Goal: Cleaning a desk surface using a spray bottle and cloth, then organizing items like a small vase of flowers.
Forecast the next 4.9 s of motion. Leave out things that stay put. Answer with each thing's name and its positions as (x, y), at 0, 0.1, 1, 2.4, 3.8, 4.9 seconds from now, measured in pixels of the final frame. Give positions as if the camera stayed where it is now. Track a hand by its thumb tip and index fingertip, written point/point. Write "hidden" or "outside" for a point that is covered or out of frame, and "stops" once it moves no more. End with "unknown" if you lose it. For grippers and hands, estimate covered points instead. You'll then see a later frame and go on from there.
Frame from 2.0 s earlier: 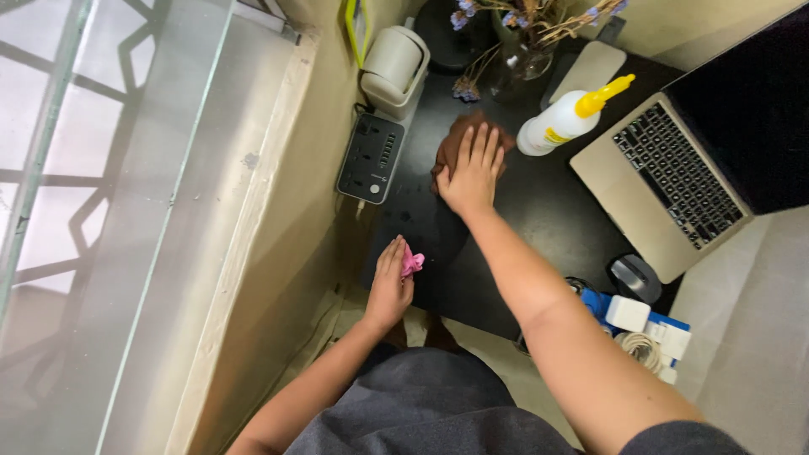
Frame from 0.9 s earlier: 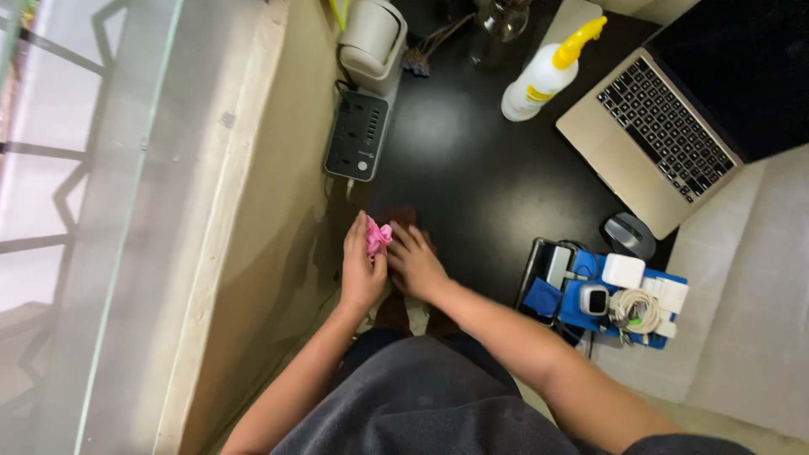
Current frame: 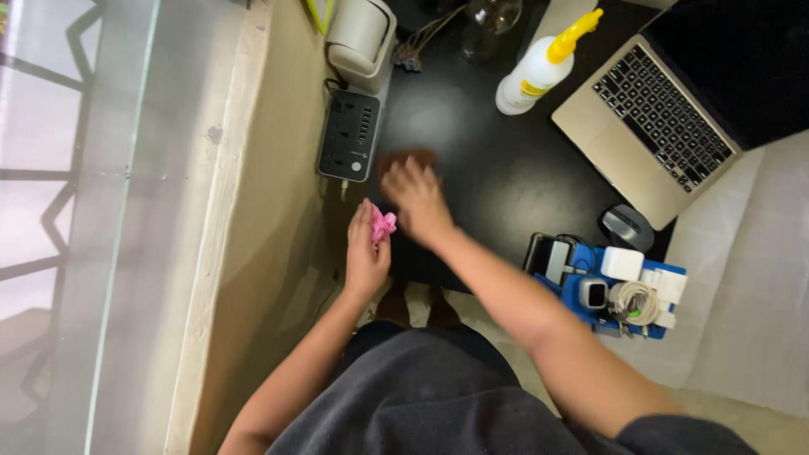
brown cloth: (404, 174) (426, 221) (503, 205) (425, 204) (420, 247) (496, 181)
pink cloth: (382, 225) (386, 218) (395, 218) (366, 264) (391, 248) (404, 235)
left hand: (383, 235)/(367, 202) (386, 227)/(372, 196) (394, 228)/(382, 196) (365, 276)/(349, 241) (388, 264)/(377, 226) (407, 246)/(391, 213)
right hand: (406, 215)/(390, 181) (418, 262)/(405, 229) (481, 231)/(488, 193) (433, 219)/(419, 181) (404, 266)/(394, 228) (472, 186)/(483, 144)

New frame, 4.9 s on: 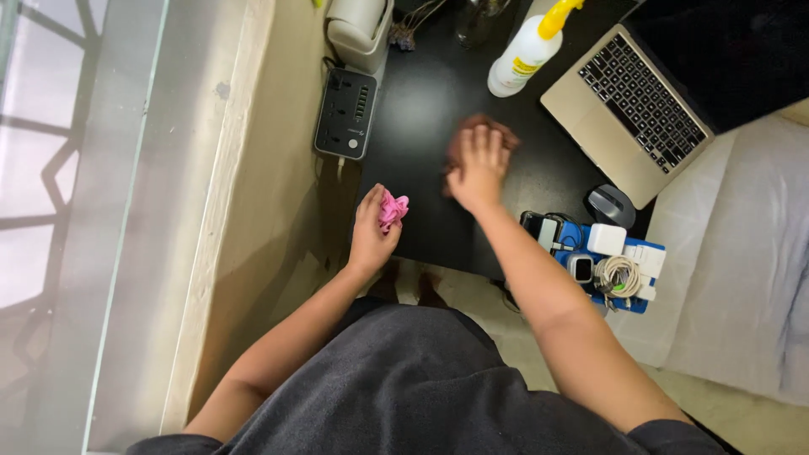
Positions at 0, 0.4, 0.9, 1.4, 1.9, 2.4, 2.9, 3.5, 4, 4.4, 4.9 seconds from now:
brown cloth: (480, 144) (452, 222) (427, 197) (432, 114) (434, 250) (459, 297) stops
pink cloth: (393, 209) (394, 211) (382, 207) (363, 202) (395, 224) (460, 223) (448, 232) (453, 198) (475, 183) (485, 186) (462, 196)
left hand: (395, 220)/(381, 186) (394, 223)/(382, 188) (382, 217)/(371, 185) (370, 212)/(345, 181) (383, 210)/(400, 199) (408, 203)/(407, 187) (400, 210)/(407, 200) (340, 165)/(358, 156) (295, 162)/(305, 156) (313, 184)/(303, 172) (430, 171)/(438, 149)
right hand: (458, 169)/(469, 128) (441, 260)/(431, 220) (403, 244)/(398, 202) (425, 150)/(432, 107) (440, 235)/(446, 214) (466, 204)/(472, 198) (483, 222)/(478, 207) (565, 198)/(554, 190) (676, 223)/(669, 212) (755, 239)/(712, 227) (560, 178)/(554, 161)

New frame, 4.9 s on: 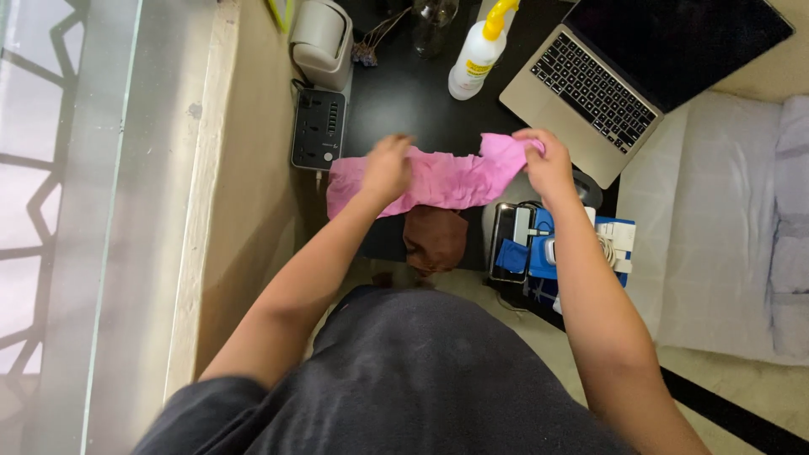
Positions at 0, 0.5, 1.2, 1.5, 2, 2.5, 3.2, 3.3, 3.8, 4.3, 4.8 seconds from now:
pink cloth: (439, 178) (444, 162) (425, 117) (453, 38) (434, 99) (352, 207) (444, 100) (457, 68) (431, 109) (413, 173) (425, 139)
left hand: (405, 159)/(411, 137) (433, 171)/(445, 169) (352, 80)/(349, 61) (351, 33)/(358, 11) (336, 133)/(332, 103) (365, 169)/(368, 144) (361, 101)/(362, 75) (366, 72)/(360, 47) (360, 157)/(354, 149) (357, 218)/(355, 208) (387, 113)/(369, 88)
right hand: (526, 148)/(518, 133) (454, 216)/(443, 213) (516, 99)/(530, 126) (565, 25)/(584, 41) (538, 149)/(550, 124) (403, 179)/(395, 198) (533, 92)/(539, 68) (551, 50)/(555, 38) (520, 157)/(507, 143) (473, 226)/(472, 221) (461, 121)/(467, 102)

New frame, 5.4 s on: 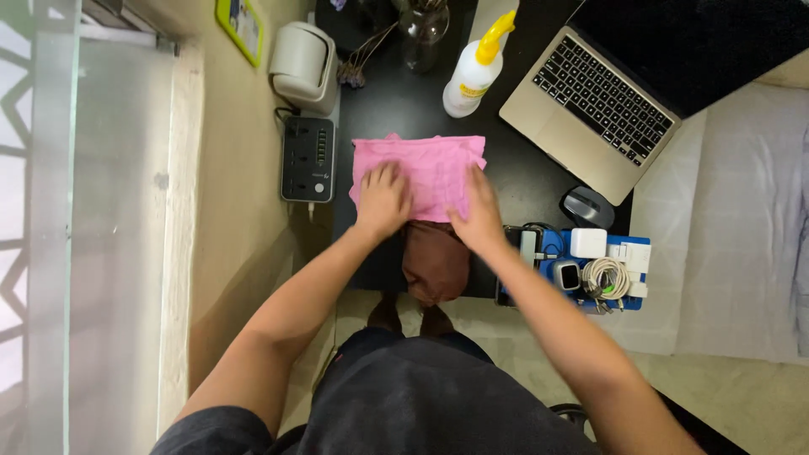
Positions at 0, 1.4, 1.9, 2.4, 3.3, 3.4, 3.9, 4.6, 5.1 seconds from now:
pink cloth: (423, 176) (440, 173) (435, 156) (446, 168) (434, 188) (434, 190) (433, 181) (440, 182) (437, 219)
left hand: (416, 193)/(405, 165) (414, 170)/(407, 169) (427, 171)/(427, 147) (442, 158)/(444, 146) (408, 212)/(414, 201) (414, 216)/(411, 205) (416, 200)/(418, 183) (424, 186)/(417, 165) (410, 235)/(420, 217)
right hand: (448, 206)/(469, 163) (466, 174)/(468, 183) (442, 179)/(452, 148) (465, 194)/(487, 189) (451, 208)/(449, 197) (452, 211)/(452, 198) (431, 208)/(428, 183) (446, 192)/(448, 191) (454, 238)/(448, 225)

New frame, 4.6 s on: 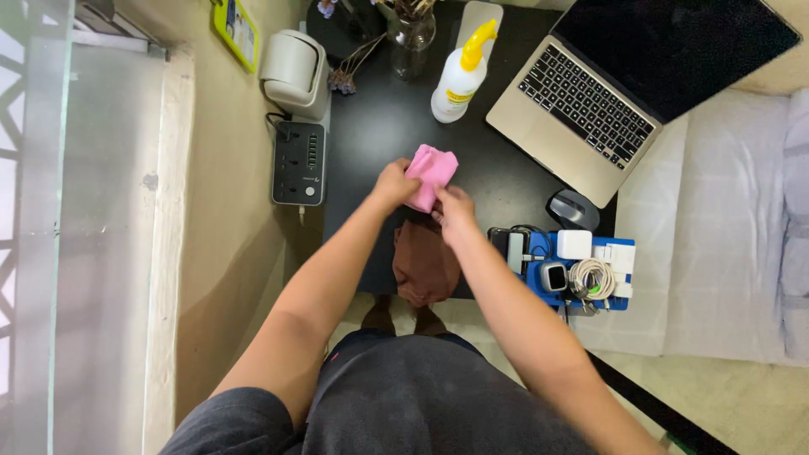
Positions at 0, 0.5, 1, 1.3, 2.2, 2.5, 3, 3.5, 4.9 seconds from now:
pink cloth: (430, 176) (425, 211) (437, 191) (435, 191) (439, 192) (439, 210) (391, 211) (319, 70) (280, 45)
left hand: (414, 179)/(407, 159) (400, 226)/(409, 209) (430, 184)/(420, 188) (418, 184)/(408, 173) (429, 195)/(427, 183) (432, 211)/(425, 200) (383, 205)/(380, 189) (303, 85)/(255, 62) (295, 94)/(247, 62)
right hand: (435, 185)/(438, 185) (443, 228)/(437, 216) (450, 188)/(464, 186) (434, 221)/(431, 194) (444, 195)/(453, 185) (443, 212)/(447, 200) (401, 213)/(407, 205) (327, 78)/(339, 69) (289, 57)/(294, 40)

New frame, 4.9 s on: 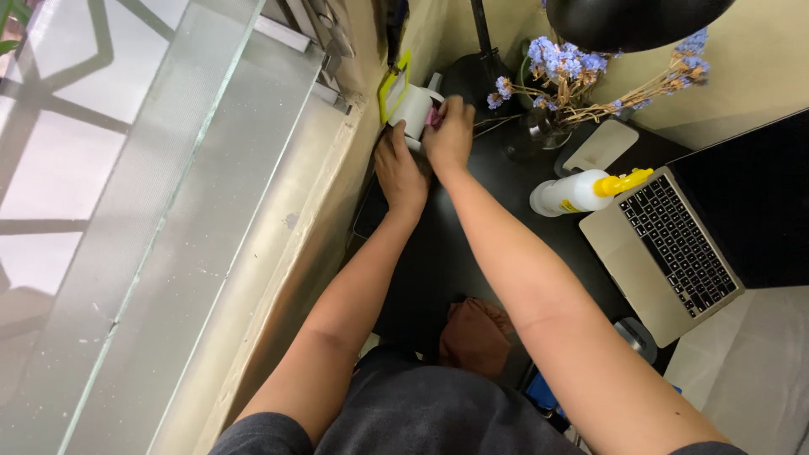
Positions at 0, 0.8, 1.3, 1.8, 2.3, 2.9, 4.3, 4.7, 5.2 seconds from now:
pink cloth: (436, 116) (439, 121) (442, 124) (444, 126) (446, 129) (446, 129) (446, 129) (446, 129) hidden
small grey swing-lid bin: (412, 115) (417, 122) (412, 113) (420, 115) (419, 120) (417, 123) (438, 155) stops
glass vase of purple flowers: (537, 130) (537, 130) (537, 130) (537, 130) (537, 130) (537, 130) (513, 199) (482, 246) (480, 254)
left hand: (424, 154)/(399, 119) (428, 158)/(399, 124) (418, 154)/(418, 113) (437, 152)/(391, 116) (439, 154)/(387, 133) (432, 154)/(388, 132) (533, 246)/(516, 211) (497, 295)/(466, 265) (471, 285)/(456, 248)
right hand: (431, 120)/(444, 108) (426, 130)/(421, 116) (440, 110)/(440, 83) (432, 98)/(442, 89) (442, 94)/(444, 83) (450, 117)/(450, 87) (555, 300)/(557, 282) (532, 289)/(546, 267) (518, 281)/(518, 262)

